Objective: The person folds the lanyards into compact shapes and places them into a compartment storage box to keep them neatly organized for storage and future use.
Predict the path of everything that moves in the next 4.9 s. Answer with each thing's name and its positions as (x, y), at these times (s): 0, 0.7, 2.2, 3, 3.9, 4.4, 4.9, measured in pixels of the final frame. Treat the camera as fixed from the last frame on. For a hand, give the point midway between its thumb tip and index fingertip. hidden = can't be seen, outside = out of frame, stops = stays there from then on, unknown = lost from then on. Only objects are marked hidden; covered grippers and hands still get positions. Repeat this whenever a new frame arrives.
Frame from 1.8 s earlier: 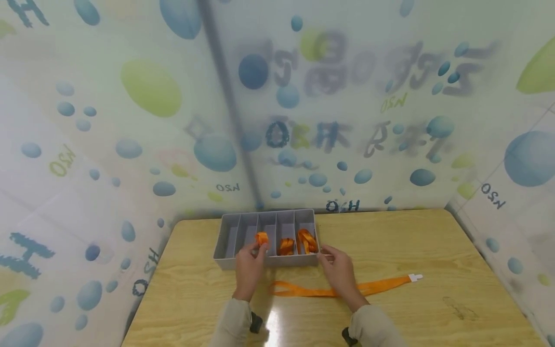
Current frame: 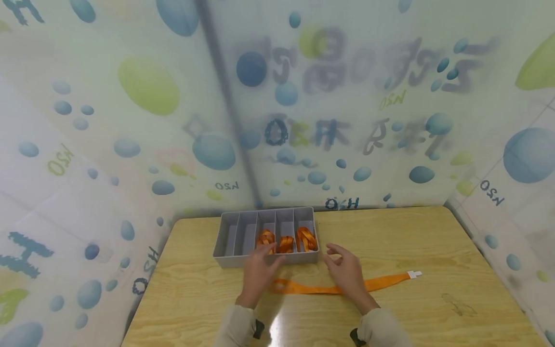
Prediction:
orange lanyard with white clip: (337, 290) (337, 290) (337, 289) (338, 289) (337, 287) (334, 287) (326, 282)
left hand: (276, 251) (291, 263) (303, 287) (300, 290) (313, 293) (300, 279) (298, 279)
right hand: (320, 251) (330, 266) (338, 289) (338, 292) (331, 290) (331, 295) (329, 290)

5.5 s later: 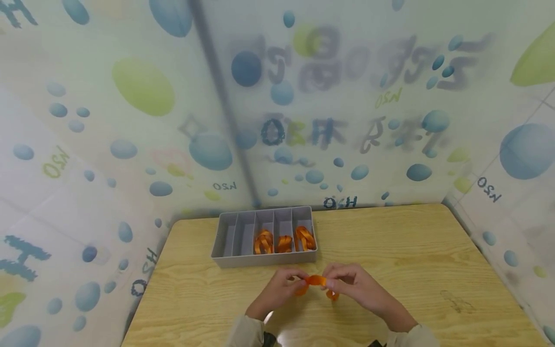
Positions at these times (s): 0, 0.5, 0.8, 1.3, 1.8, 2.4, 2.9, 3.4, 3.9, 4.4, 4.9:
orange lanyard with white clip: (319, 282) (318, 288) (316, 285) (316, 284) (320, 278) (319, 276) (312, 273) (304, 267) (301, 263) (302, 258) (304, 257)
left hand: (305, 282) (309, 281) (309, 282) (309, 273) (319, 285) (322, 287) (312, 274) (295, 255) (290, 245) (294, 244) (297, 243)
right hand: (321, 284) (313, 279) (311, 276) (310, 272) (311, 267) (310, 266) (308, 275) (307, 283) (307, 287) (305, 284) (305, 277)

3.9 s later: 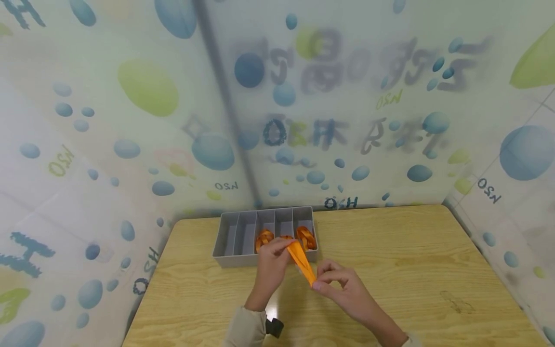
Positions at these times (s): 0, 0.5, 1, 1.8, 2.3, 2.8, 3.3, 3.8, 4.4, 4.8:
orange lanyard with white clip: (302, 262) (303, 257) (305, 256) (308, 259) (307, 261) (307, 263) (308, 265) (306, 269) (309, 272) (313, 273)
left hand: (291, 244) (295, 243) (298, 242) (305, 247) (306, 248) (304, 247) (305, 248) (303, 248) (304, 250) (311, 261)
right hand: (308, 286) (306, 283) (306, 275) (303, 264) (298, 274) (299, 277) (295, 281) (294, 283) (299, 283) (302, 280)

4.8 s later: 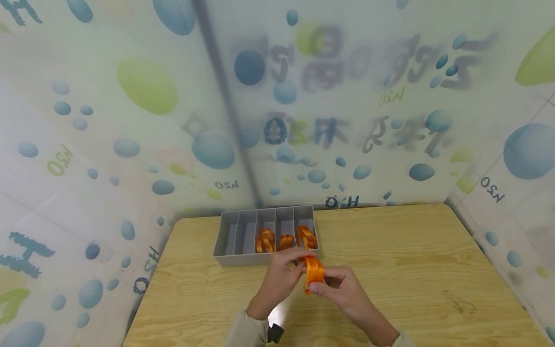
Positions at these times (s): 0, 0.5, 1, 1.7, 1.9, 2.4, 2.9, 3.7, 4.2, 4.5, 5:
orange lanyard with white clip: (314, 273) (320, 270) (324, 265) (322, 263) (322, 263) (320, 267) (317, 268) (303, 259) (277, 243) (263, 240) (246, 238)
left hand: (312, 261) (312, 260) (314, 263) (314, 270) (315, 273) (317, 275) (315, 276) (301, 265) (273, 250) (261, 245) (243, 243)
right hand: (303, 280) (309, 272) (312, 267) (312, 264) (312, 267) (310, 270) (312, 272) (316, 258) (317, 249) (314, 248) (312, 247)

